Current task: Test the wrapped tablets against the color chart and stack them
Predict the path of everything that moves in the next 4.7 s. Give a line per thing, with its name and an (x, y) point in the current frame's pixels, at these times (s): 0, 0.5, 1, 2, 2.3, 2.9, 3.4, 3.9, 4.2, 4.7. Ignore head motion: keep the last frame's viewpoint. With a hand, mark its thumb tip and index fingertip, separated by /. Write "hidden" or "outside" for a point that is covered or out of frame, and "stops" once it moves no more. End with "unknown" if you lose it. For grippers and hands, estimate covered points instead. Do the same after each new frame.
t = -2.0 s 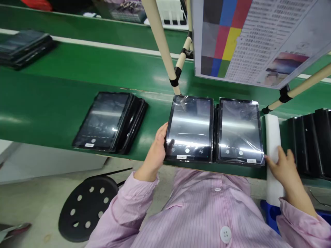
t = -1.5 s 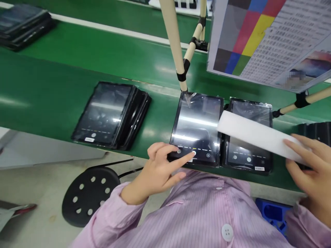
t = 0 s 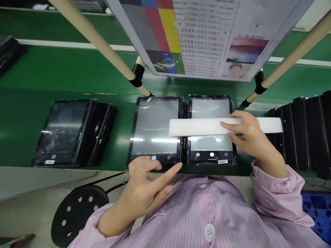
black tablet in plastic wrap: (157, 132) (157, 132) (157, 132) (152, 132) (148, 136) (163, 104) (169, 107) (132, 138) hidden (136, 148)
white foam strip: (226, 127) (253, 138) (280, 149) (257, 139) stops
left hand: (168, 179)/(180, 164) (148, 189)/(155, 174) (159, 180)/(163, 161) (128, 153)/(119, 131) (120, 142)/(132, 133) (156, 179)/(96, 121) (184, 162)/(98, 128) (102, 160)/(109, 127) (109, 160)/(108, 129) (109, 145)/(117, 127)

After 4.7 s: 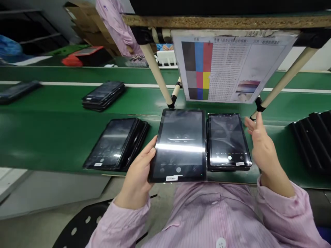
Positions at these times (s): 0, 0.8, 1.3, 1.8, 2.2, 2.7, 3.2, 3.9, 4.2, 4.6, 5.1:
black tablet in plastic wrap: (180, 145) (185, 140) stops
black tablet in plastic wrap: (228, 141) (229, 140) (228, 142) (211, 119) (223, 111) (224, 109) (209, 134) (228, 142) (225, 142) stops
left hand: (162, 144)/(160, 135) (219, 159)/(210, 141) (212, 147)/(200, 133) (215, 160)/(175, 127) (216, 158)/(177, 127) (218, 160)/(178, 129) (183, 144)/(181, 130) (212, 140)/(206, 131) (189, 145)/(192, 133) (177, 145)/(180, 139) (186, 148)/(191, 144)
right hand: (253, 129)/(257, 110) (253, 142)/(249, 131) (248, 138)/(247, 128) (255, 132)/(220, 129) (253, 130)/(222, 123) (252, 130)/(225, 121) unknown

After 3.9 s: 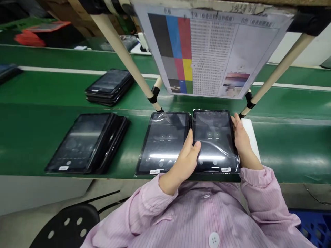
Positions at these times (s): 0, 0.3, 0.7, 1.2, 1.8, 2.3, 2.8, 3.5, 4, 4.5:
black tablet in plastic wrap: (215, 141) (212, 141) (212, 141) (212, 141) (213, 141) (220, 141) (162, 143) (261, 149) (298, 148) (298, 148)
left hand: (197, 139)/(191, 128) (168, 146)/(172, 132) (157, 145)/(162, 137) (168, 148)/(174, 143) (203, 151)/(199, 134) (207, 144)/(203, 121) (138, 138)/(144, 131) (249, 144)/(238, 128) (268, 234)/(270, 230) (167, 167)/(177, 161)
right hand: (240, 119)/(234, 112) (215, 136)/(208, 135) (226, 138)/(218, 133) (230, 141)/(222, 140) (228, 137)/(233, 126) (236, 134)/(238, 122) (172, 143)/(188, 129) (285, 164)/(282, 144) unknown

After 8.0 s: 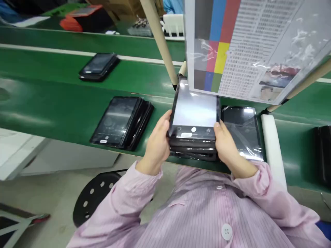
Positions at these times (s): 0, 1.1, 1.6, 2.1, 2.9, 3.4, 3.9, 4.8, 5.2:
white foam strip: (274, 152) (274, 152) (276, 157) (241, 125) (235, 121) (247, 122) (253, 124) (300, 142) (297, 165)
stack of wrapped black tablets: (194, 117) (244, 131) (242, 132) stops
left hand: (169, 118)/(173, 111) (239, 164)/(232, 140) (235, 184)/(247, 160) (181, 154)/(190, 148) unknown
right hand: (216, 120)/(212, 118) (264, 142)/(258, 132) (272, 159)/(284, 149) (266, 137)/(260, 131) (261, 132)/(252, 122) (256, 130)/(250, 124) (267, 131)/(256, 126) (294, 173)/(296, 158) (268, 165)/(258, 157)

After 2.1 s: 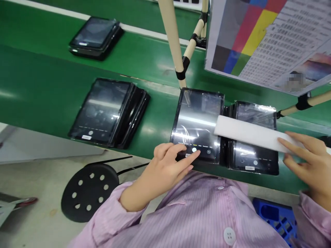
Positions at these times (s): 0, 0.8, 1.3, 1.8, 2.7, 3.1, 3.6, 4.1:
white foam strip: (266, 138) (258, 130) (264, 132) (262, 133) (312, 154) (304, 177) stops
black tablet in plastic wrap: (198, 125) (198, 125) (198, 125) (198, 125) (198, 125) (195, 127) (197, 128) (232, 117)
right hand: (281, 147)/(274, 139) (274, 140)/(266, 129) (270, 138)/(263, 130) (282, 140)/(270, 133) (297, 183)/(304, 170) (278, 177)/(267, 167) (277, 171)/(265, 152) (281, 144)/(257, 115)

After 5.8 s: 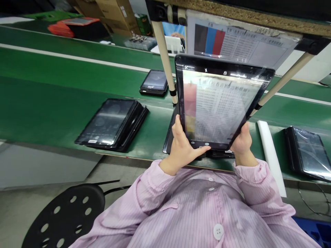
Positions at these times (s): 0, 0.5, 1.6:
black tablet in plastic wrap: (219, 105) (217, 105) (187, 130)
left hand: (210, 148)/(175, 116) (186, 139)/(177, 114) (170, 122)/(167, 116)
right hand: (246, 123)/(224, 111) (251, 123)/(234, 104) (249, 132)/(250, 128)

